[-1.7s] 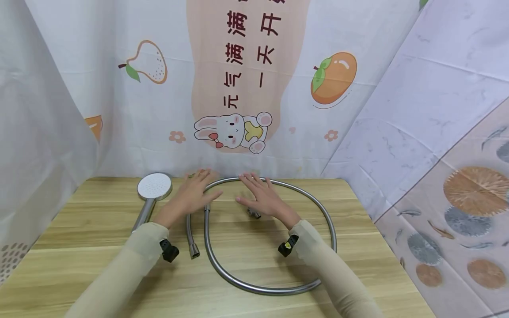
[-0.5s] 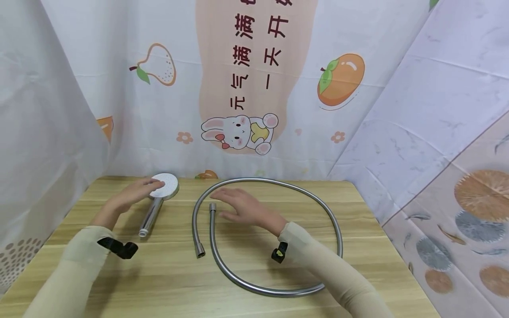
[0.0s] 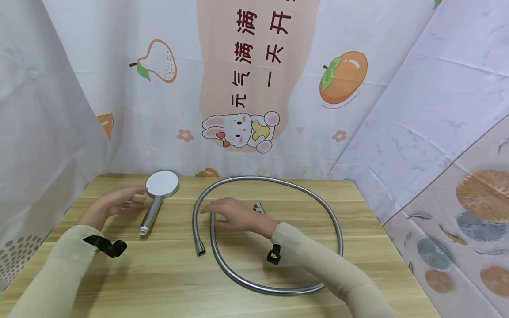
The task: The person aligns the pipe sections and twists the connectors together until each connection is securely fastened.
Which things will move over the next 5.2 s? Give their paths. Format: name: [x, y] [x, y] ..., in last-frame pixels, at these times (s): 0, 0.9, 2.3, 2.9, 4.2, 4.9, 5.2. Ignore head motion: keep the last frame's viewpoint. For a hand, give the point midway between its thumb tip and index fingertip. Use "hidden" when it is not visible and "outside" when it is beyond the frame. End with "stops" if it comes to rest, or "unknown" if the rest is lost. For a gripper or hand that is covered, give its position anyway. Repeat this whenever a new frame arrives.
chrome shower head with white face: [158, 195] [159, 191] [159, 190] [159, 187] [157, 183] [167, 169] [177, 159]
left hand: [137, 192] [150, 208] [157, 209] [157, 207] [153, 202] [160, 189] [171, 182]
right hand: [202, 220] [193, 236] [192, 244] [187, 237] [199, 185] [209, 179] [218, 174]

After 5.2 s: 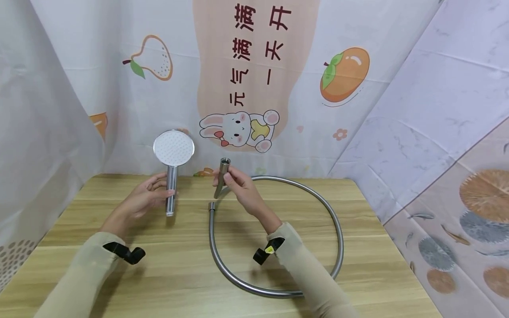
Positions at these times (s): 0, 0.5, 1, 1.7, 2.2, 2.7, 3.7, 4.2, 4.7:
chrome shower head with white face: [173, 163] [194, 142] [210, 126] [208, 117] [190, 118] [185, 121] stops
flexible metal shower hose: [339, 230] [338, 228] [340, 226] [335, 220] stops
left hand: [168, 183] [190, 164] [209, 149] [210, 139] [204, 138] [205, 138] [207, 137] stops
right hand: [216, 175] [231, 169] [242, 165] [240, 178] [232, 183] [231, 182] [232, 181] [231, 178] [234, 177]

